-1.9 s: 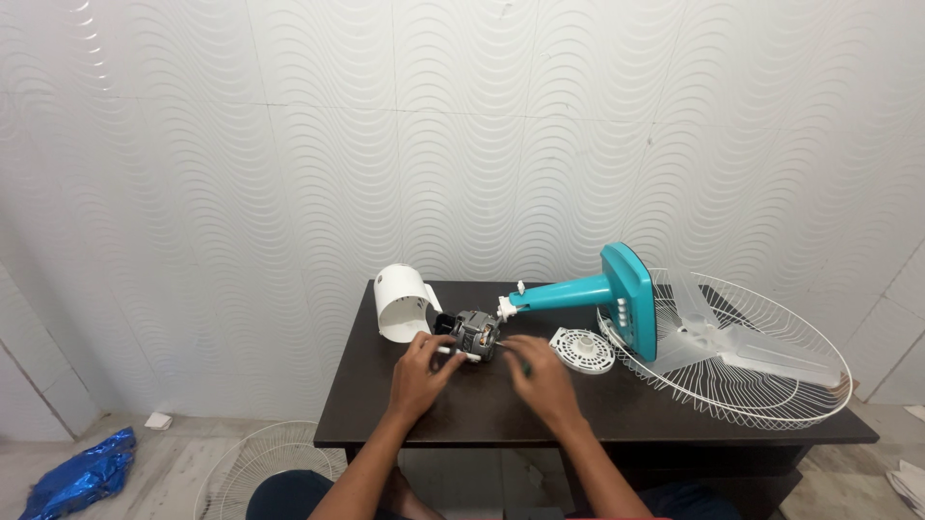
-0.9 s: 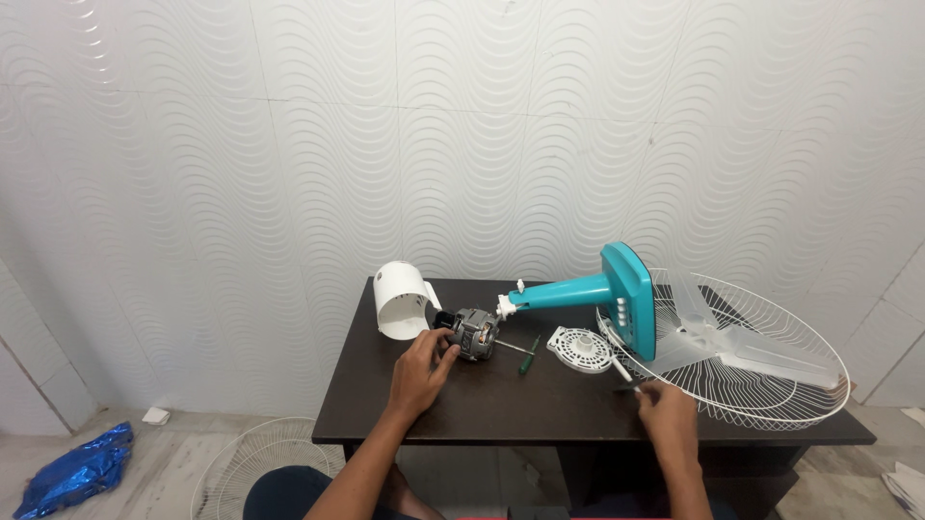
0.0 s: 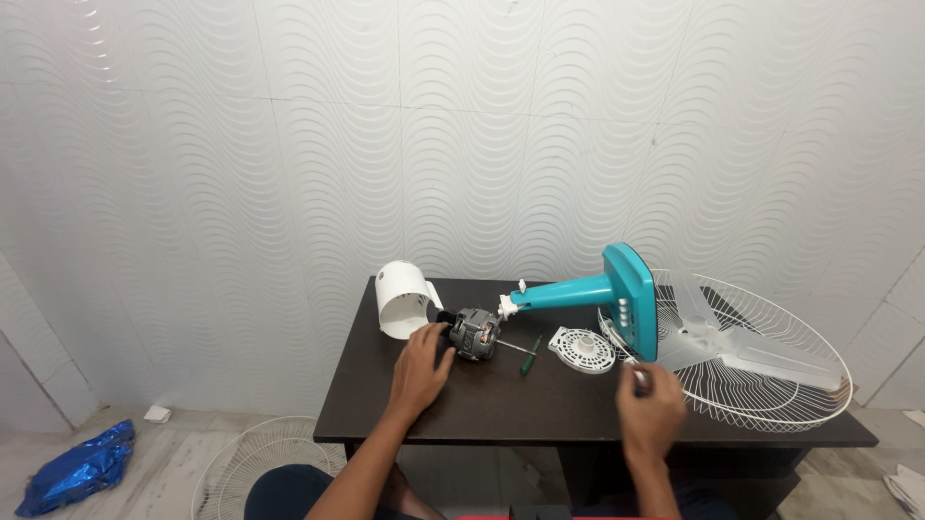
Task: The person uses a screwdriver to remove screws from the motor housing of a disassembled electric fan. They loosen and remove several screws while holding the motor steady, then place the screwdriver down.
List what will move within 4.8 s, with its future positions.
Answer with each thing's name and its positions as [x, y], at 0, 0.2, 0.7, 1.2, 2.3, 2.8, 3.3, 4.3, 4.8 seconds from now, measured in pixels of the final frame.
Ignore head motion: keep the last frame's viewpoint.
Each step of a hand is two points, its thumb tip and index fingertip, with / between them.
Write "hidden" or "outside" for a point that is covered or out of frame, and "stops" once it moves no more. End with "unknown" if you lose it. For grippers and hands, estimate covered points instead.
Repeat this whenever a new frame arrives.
grey metal fan motor: [473, 332] [473, 332] [471, 333] [471, 334] [478, 341] [480, 341] [479, 344] [453, 342] [454, 342]
green-handled screwdriver: [529, 358] [529, 358] [529, 358] [529, 358] hidden hidden [531, 361] [516, 345] [508, 362]
small white plastic gear wheel: hidden hidden hidden hidden [498, 370] [506, 366] [506, 369] [483, 344] [483, 345]
left hand: [451, 348]/[440, 323] [458, 354]/[450, 323] [451, 358]/[458, 341] [451, 355]/[444, 319] [467, 359]/[455, 326] [469, 365]/[462, 338] [465, 363]/[458, 344] [462, 358]/[441, 329] [463, 360]/[442, 319]
right hand: [627, 369]/[635, 369] [543, 358]/[548, 346] [467, 358]/[494, 319] [483, 355]/[495, 321] [531, 340]/[527, 333] [527, 351]/[527, 348] [519, 363]/[527, 357] [519, 354]/[520, 344] [506, 363]/[508, 356]

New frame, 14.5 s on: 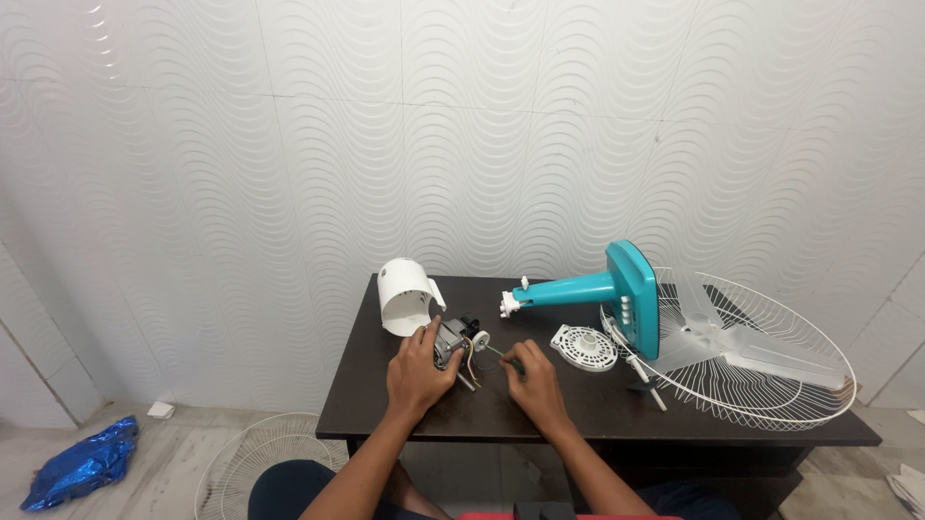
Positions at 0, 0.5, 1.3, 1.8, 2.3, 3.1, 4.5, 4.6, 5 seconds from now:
small white plastic gear wheel: [481, 339] [482, 340] [481, 340] [481, 340] [481, 340] [481, 340] [495, 353] stops
left hand: [460, 353]/[434, 318] [460, 353]/[435, 317] [461, 353]/[436, 317] [461, 352]/[435, 317] [462, 353]/[435, 317] [460, 352]/[435, 317] [472, 363]/[452, 322] stops

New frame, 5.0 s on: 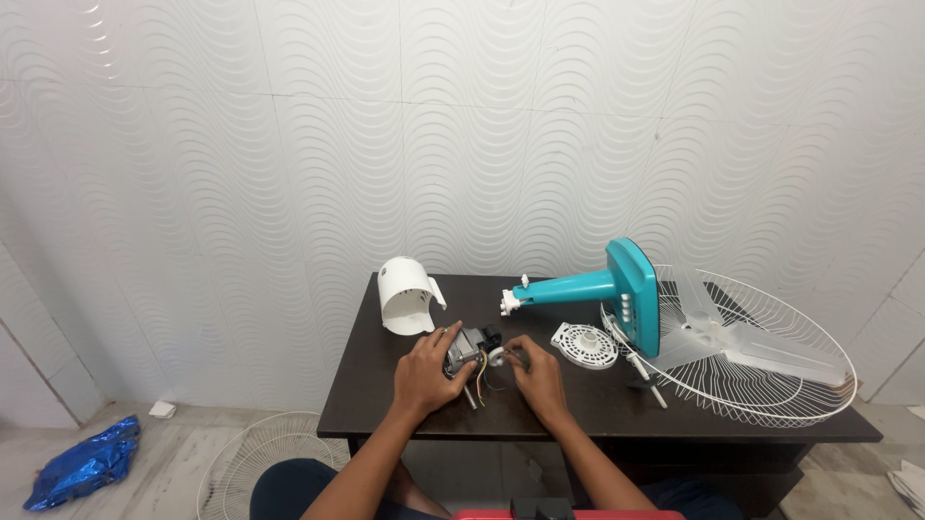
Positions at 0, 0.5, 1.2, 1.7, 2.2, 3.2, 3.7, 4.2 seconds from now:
grey metal fan motor: [465, 347] [465, 346] [447, 326] stops
green-handled screwdriver: [517, 357] [522, 359] [531, 353] [571, 357] [596, 380] [617, 372] [624, 365] [568, 374]
small white plastic gear wheel: [496, 355] [495, 360] [503, 350] [554, 350] [595, 377] [604, 372] stops
left hand: [474, 365]/[458, 323] [468, 361]/[459, 320] [453, 343]/[435, 309] stops
right hand: [505, 355]/[509, 347] [506, 359]/[508, 352] [513, 351]/[516, 343] [560, 354]/[564, 348] [598, 382]/[596, 374] [611, 370]/[610, 367] [619, 366]/[619, 360] [560, 385]/[572, 369]

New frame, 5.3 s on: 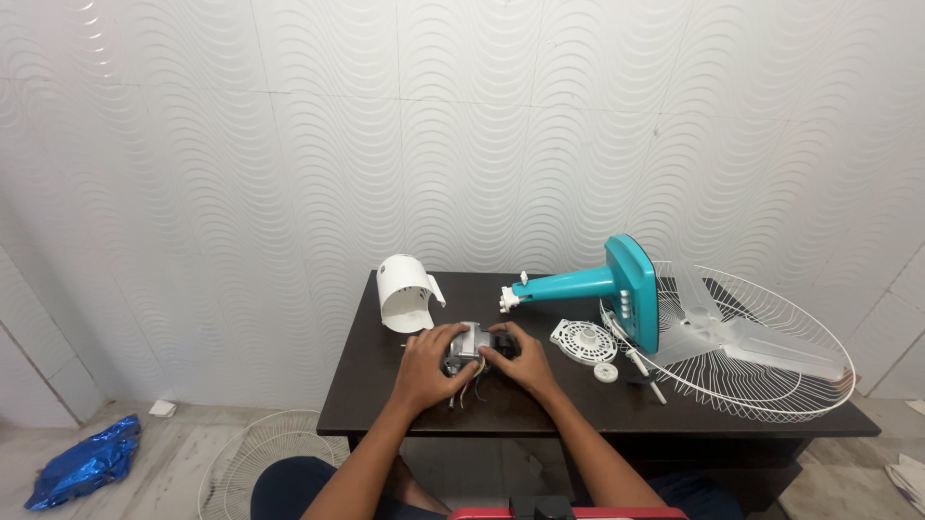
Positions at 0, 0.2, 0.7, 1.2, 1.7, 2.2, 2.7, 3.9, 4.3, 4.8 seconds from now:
grey metal fan motor: [474, 344] [475, 343] [490, 331] [486, 331] [474, 327] [476, 327] [476, 328] [477, 345] stops
green-handled screwdriver: [502, 338] [505, 340] [523, 337] [513, 347] [512, 344] [511, 340] [506, 336] [501, 345] [488, 316] [491, 311]
left hand: [476, 366]/[465, 326] [473, 366]/[465, 323] [462, 350]/[456, 339] [448, 345]/[448, 337] [471, 358]/[458, 328] [470, 356]/[459, 320] [475, 367]/[459, 317] [485, 387]/[465, 325] [482, 390]/[463, 328] [477, 387]/[462, 311]
right hand: [482, 352]/[492, 332] [482, 348]/[498, 341] [497, 333]/[520, 342] [491, 349]/[503, 330] [493, 351]/[503, 324] [506, 344]/[505, 330] [495, 347]/[508, 321] [486, 372]/[497, 316] [491, 375]/[497, 315] [491, 374]/[487, 323]

